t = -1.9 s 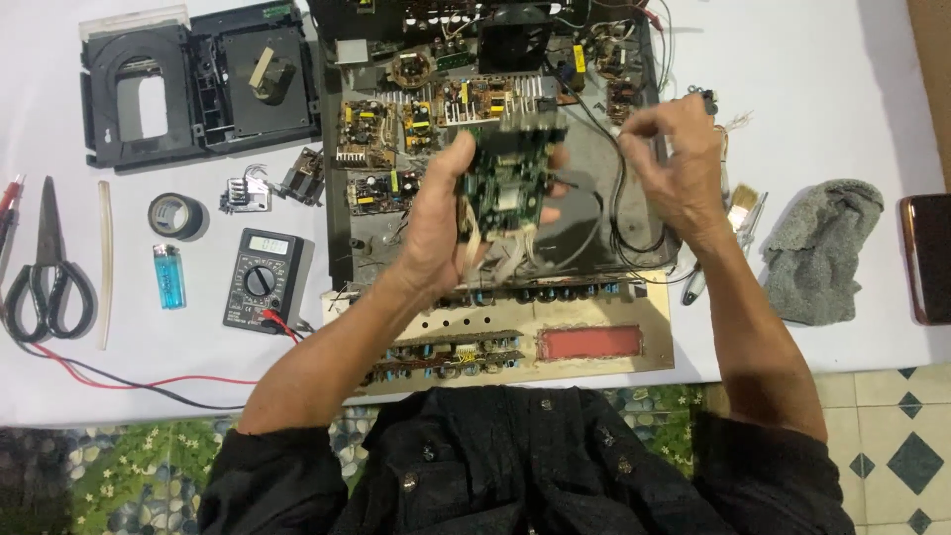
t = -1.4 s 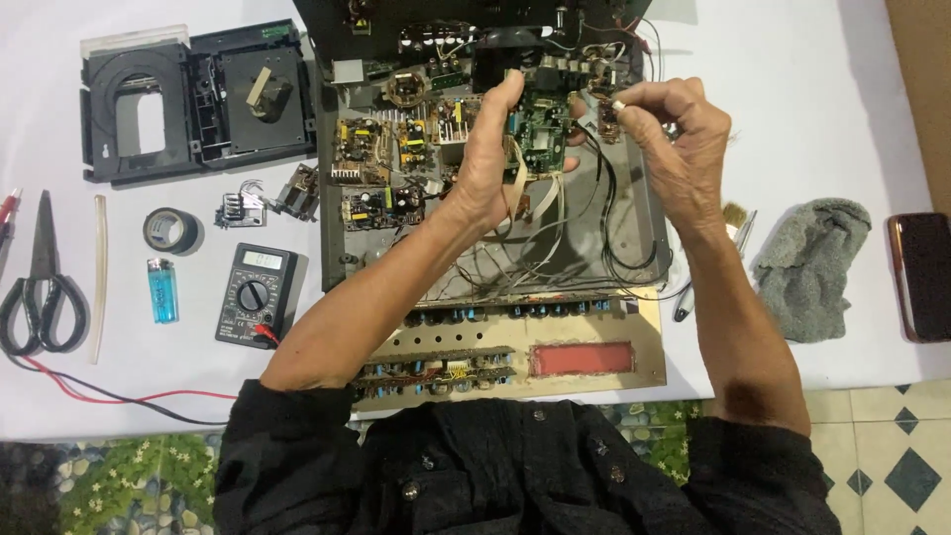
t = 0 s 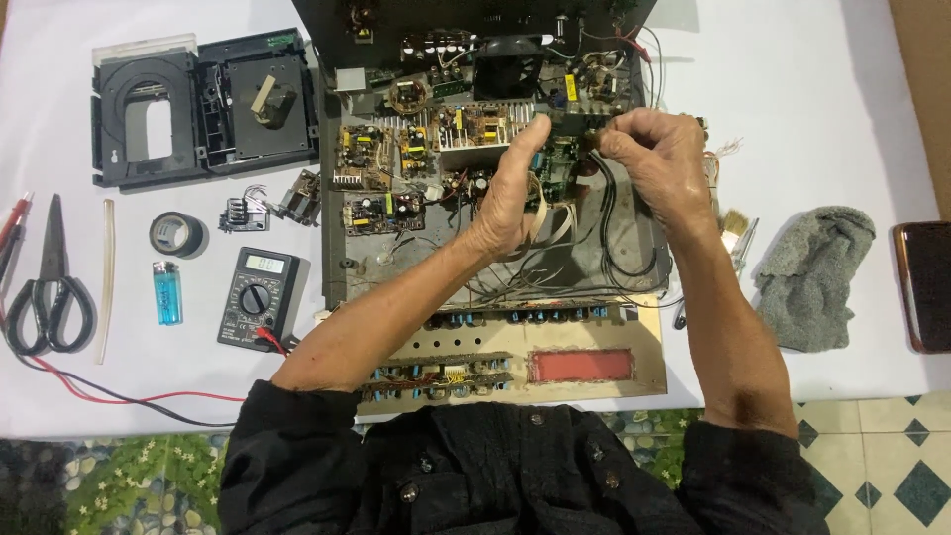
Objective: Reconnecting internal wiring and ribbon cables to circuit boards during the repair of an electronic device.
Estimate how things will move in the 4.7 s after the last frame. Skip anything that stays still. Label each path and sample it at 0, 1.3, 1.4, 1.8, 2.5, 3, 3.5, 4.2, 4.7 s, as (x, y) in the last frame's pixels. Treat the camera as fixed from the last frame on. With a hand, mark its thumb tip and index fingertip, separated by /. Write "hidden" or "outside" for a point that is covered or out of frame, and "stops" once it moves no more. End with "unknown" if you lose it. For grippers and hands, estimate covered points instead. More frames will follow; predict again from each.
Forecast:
left hand: (543, 161)/(557, 117) (555, 140)/(558, 122) (553, 142)/(559, 121) (542, 148)/(558, 107) (539, 145)/(554, 110) (539, 140)/(558, 110) (545, 135)/(567, 106) (543, 137)/(560, 120) (525, 113)/(538, 119)
right hand: (589, 135)/(599, 139) (608, 138)/(602, 141) (604, 136)/(601, 138) (596, 133)/(603, 130) (588, 138)/(598, 133) (590, 131)/(597, 132) (594, 133)/(598, 133) (588, 132)/(592, 129) (566, 141)/(577, 130)

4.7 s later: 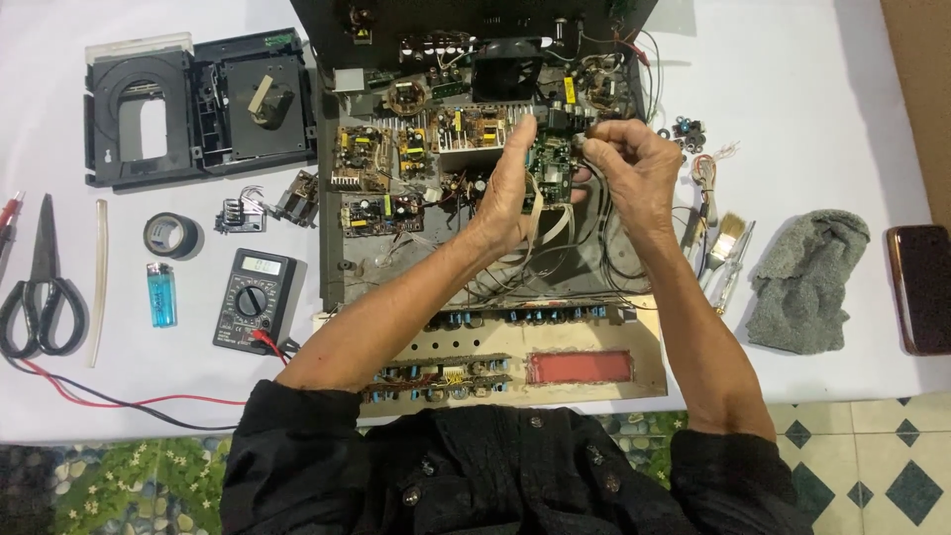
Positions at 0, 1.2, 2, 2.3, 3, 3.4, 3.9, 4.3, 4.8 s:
green circuit board: (554, 159) (573, 148) (571, 149) (564, 153) (556, 162) (556, 162) (557, 164) (560, 167) (570, 159)
left hand: (525, 116)/(536, 123) (555, 148)/(555, 129) (562, 140)/(568, 119) (538, 130)/(551, 120) (519, 118)/(524, 136) (525, 121)/(533, 141) (530, 127)/(539, 142) (527, 122)/(548, 138) (558, 157)/(551, 137)
right hand: (566, 145)/(577, 134) (589, 138)/(590, 132) (594, 140)/(591, 143) (588, 142)/(587, 143) (585, 140)/(588, 146) (578, 139)/(580, 147) (576, 140)/(577, 149) (576, 143)/(579, 152) (597, 146)/(593, 155)

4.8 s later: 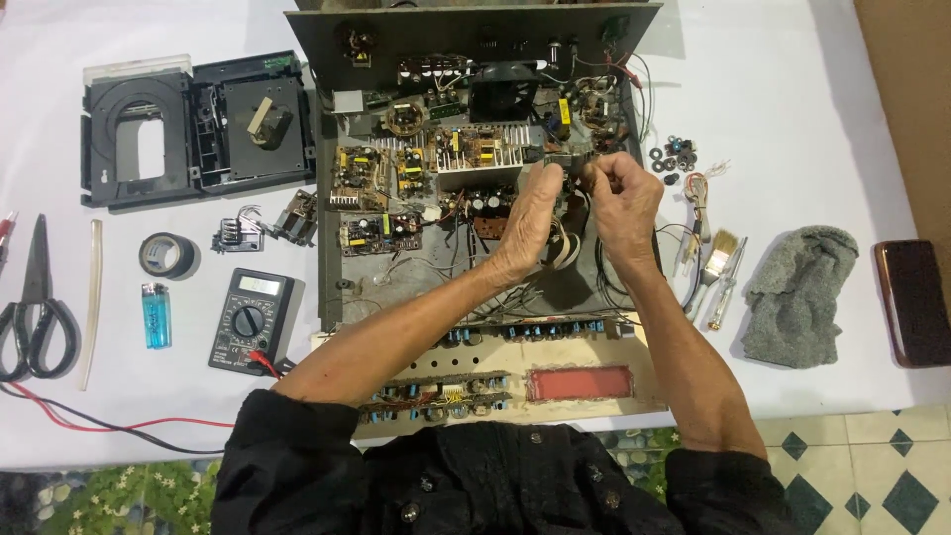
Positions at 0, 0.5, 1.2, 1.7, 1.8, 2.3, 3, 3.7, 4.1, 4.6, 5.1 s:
green circuit board: (565, 178) (570, 179) (565, 178) (572, 178) (572, 177) (565, 186) (556, 195) (556, 195) (559, 198) (561, 199) (551, 198)
left hand: (553, 178)/(545, 156) (569, 173)/(557, 149) (555, 176)/(546, 156) (562, 178)/(560, 159) (564, 178)/(565, 160) (550, 159)/(552, 151) (521, 159)/(535, 169) (534, 165)/(544, 177) (536, 157)/(536, 162) (527, 165)/(546, 177) (530, 167)/(537, 179)
right hand: (591, 165)/(587, 174) (584, 164)/(582, 175) (581, 177)/(582, 180) (597, 177)/(593, 183) (592, 177)/(588, 185) (587, 173)/(585, 177) (568, 184)/(572, 173) (574, 181)/(576, 171) (570, 187)/(573, 185) (573, 186)/(572, 190) (599, 179)/(599, 186)

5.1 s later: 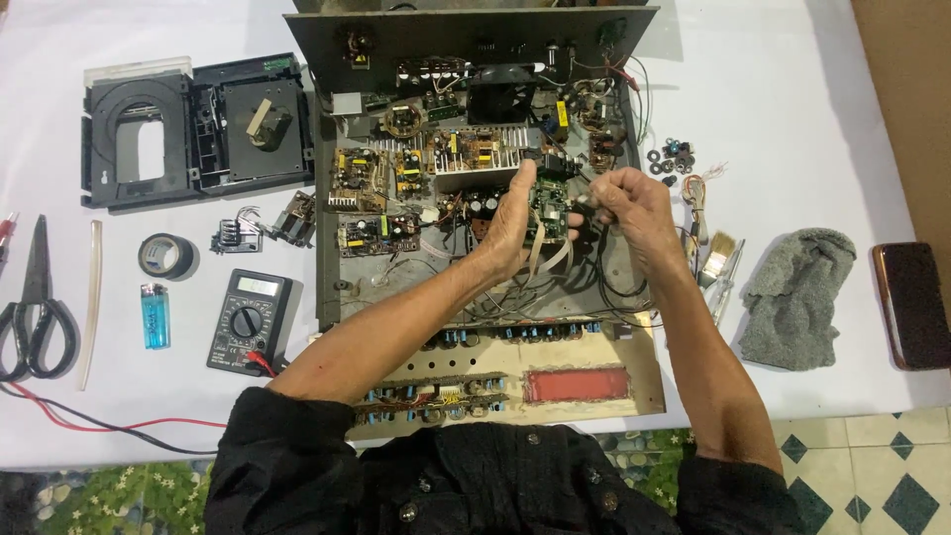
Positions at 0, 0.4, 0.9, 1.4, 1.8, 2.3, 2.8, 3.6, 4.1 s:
green circuit board: (548, 199) (542, 191) (533, 185) (539, 186) (539, 190) (548, 190) (554, 192) (597, 177) (563, 189)
black cable with white connector: (602, 250) (605, 239) (603, 250) (599, 196) stops
bunch of pale ribbon cables: (547, 259) (544, 250) (536, 246) (540, 247) (540, 249) (544, 247) (549, 251) (577, 228) (566, 240)
left hand: (527, 169)/(536, 181) (519, 154)/(553, 171) (504, 141)/(520, 156) (514, 147)/(527, 162) (514, 152)/(524, 159) (523, 158)/(533, 166) (528, 153)/(522, 155) (593, 253)/(578, 265) (563, 284)/(547, 280)
right hand: (597, 180)/(597, 188) (607, 191)/(603, 188) (607, 191)/(601, 205) (636, 184)/(637, 186) (621, 184)/(624, 185) (655, 174)/(657, 165) (593, 203)/(585, 190) (613, 188)/(624, 175) (576, 195)/(586, 197)

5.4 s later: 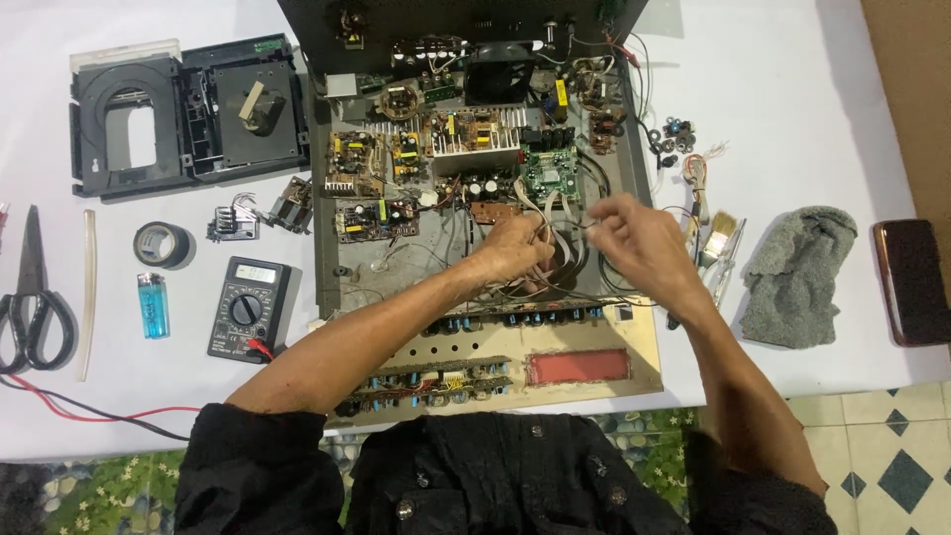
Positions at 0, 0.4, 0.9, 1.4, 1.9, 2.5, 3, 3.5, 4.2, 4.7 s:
bunch of pale ribbon cables: (550, 226) (555, 231) (555, 234) (551, 223) (549, 224) (564, 255) (574, 248) (584, 254) (583, 259) (562, 274)
left hand: (550, 253)/(549, 253) (553, 258)/(541, 245) (552, 233)/(538, 212) (550, 261)/(547, 207) (569, 278)/(558, 229) (542, 296)/(514, 308) (523, 305)/(495, 315) (512, 299)/(504, 310) (513, 298)/(514, 300) (526, 290)/(512, 302)
right hand: (588, 233)/(593, 217) (571, 236)/(588, 236) (570, 234)/(579, 226) (544, 225)/(566, 180) (540, 235)/(556, 184) (555, 222)/(566, 188) (581, 198)/(578, 180) (590, 200)/(580, 184) (586, 212)/(579, 193) (573, 232)/(582, 209)

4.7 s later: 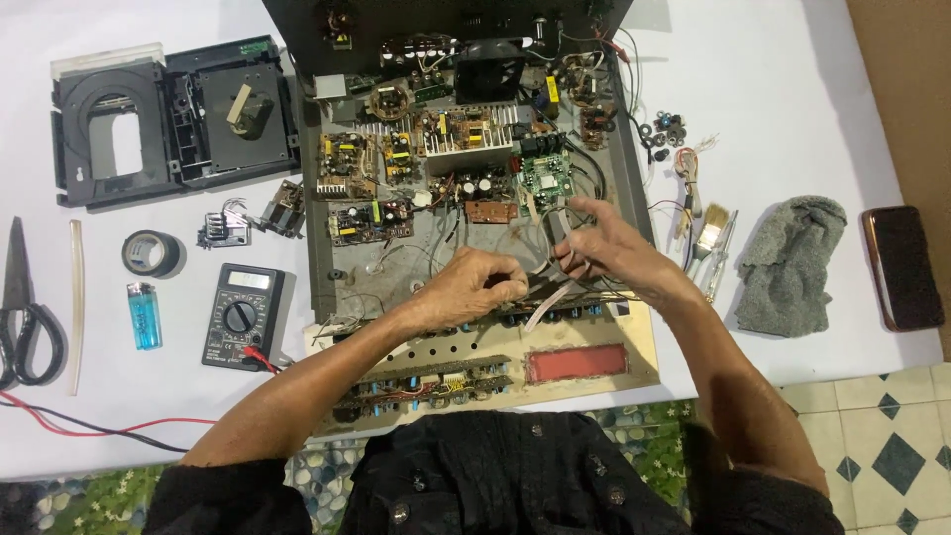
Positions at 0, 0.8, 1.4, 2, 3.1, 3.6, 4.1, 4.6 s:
bunch of pale ribbon cables: (559, 270) (554, 269) (581, 246) (563, 271) (565, 267) (566, 267) (568, 263) (563, 246)
left hand: (523, 288)/(510, 300) (522, 300)/(522, 313) (515, 300)/(522, 305) (522, 306)/(523, 290) (523, 335)/(544, 297) (522, 336)/(548, 293) (520, 331)/(536, 283) (514, 336)/(522, 289)
right hand: (568, 229)/(576, 205) (549, 237)/(551, 176) (576, 207)/(565, 168) (562, 228)/(568, 183) (542, 217)/(559, 179) (544, 213)/(551, 182) (572, 186)/(583, 166) (542, 293)/(545, 286)

